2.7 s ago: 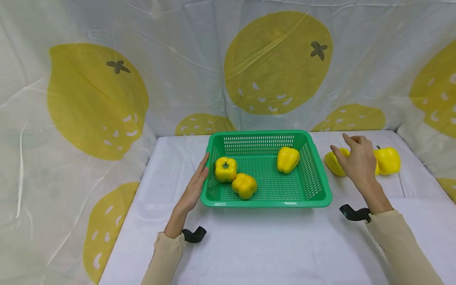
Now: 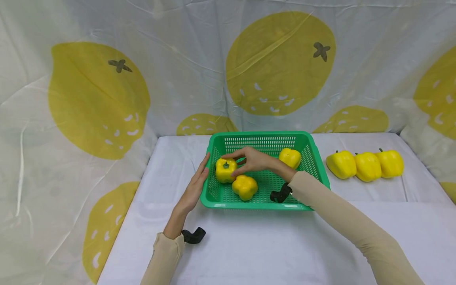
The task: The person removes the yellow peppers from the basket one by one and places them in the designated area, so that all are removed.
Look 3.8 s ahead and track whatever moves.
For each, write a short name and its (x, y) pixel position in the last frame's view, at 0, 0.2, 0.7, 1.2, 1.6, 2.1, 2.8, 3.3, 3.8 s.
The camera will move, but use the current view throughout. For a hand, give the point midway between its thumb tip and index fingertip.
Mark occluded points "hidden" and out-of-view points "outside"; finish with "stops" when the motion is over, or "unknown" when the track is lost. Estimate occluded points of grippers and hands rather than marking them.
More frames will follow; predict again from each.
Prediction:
yellow bell pepper: (226, 170) (226, 170) (234, 159) (243, 156) (242, 156) (239, 158) (238, 151) (241, 141) (251, 130)
right hand: (222, 167) (222, 167) (228, 158) (236, 154) (237, 153) (233, 156) (234, 148) (238, 137) (250, 126)

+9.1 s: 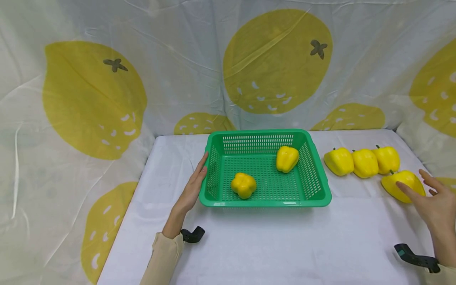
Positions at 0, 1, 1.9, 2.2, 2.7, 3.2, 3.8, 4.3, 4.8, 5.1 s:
yellow bell pepper: (244, 185) (244, 185) (244, 185) (244, 185) (244, 185) (243, 186) (244, 182) (245, 180) (248, 175) (249, 174)
right hand: (414, 178) (329, 131) (245, 146) (237, 164) (239, 178) (238, 181) (238, 177) (239, 174) (246, 169) (246, 171)

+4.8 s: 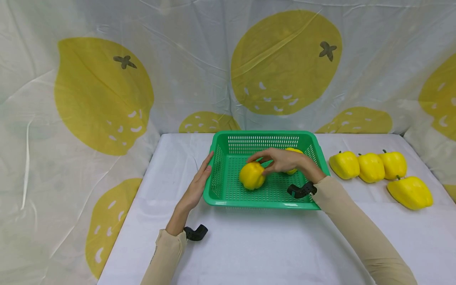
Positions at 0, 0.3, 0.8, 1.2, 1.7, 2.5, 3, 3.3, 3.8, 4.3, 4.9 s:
yellow bell pepper: (252, 176) (253, 174) (254, 174) (256, 173) (257, 173) (260, 172) (261, 172) (262, 172) (263, 173) (263, 172) (289, 139)
right hand: (250, 169) (250, 171) (249, 172) (250, 171) (251, 172) (253, 173) (251, 172) (252, 173) (252, 174) (251, 172) (282, 135)

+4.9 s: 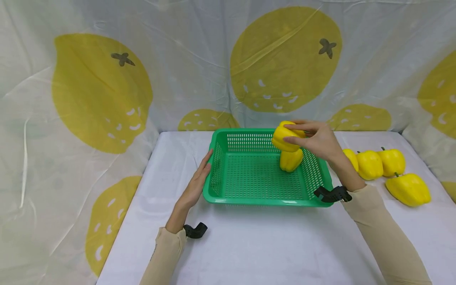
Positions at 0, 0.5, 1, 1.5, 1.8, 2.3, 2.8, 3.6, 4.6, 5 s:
yellow bell pepper: (289, 137) (339, 145) (373, 167) (384, 185) (386, 187) (384, 191) stops
right hand: (281, 133) (337, 140) (372, 162) (384, 178) (385, 182) (381, 186) (379, 187) (380, 188) (348, 138) (311, 128)

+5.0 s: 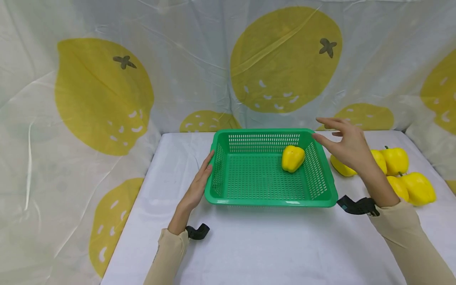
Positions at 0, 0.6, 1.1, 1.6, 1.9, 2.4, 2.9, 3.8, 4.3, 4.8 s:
yellow bell pepper: (293, 158) (293, 158) (293, 158) (292, 159) (292, 158) (292, 159) (285, 161) (265, 163) stops
right hand: (312, 128) (288, 127) (284, 137) (282, 149) (281, 152) (281, 154) (275, 157) (255, 161) (256, 158) (264, 154)

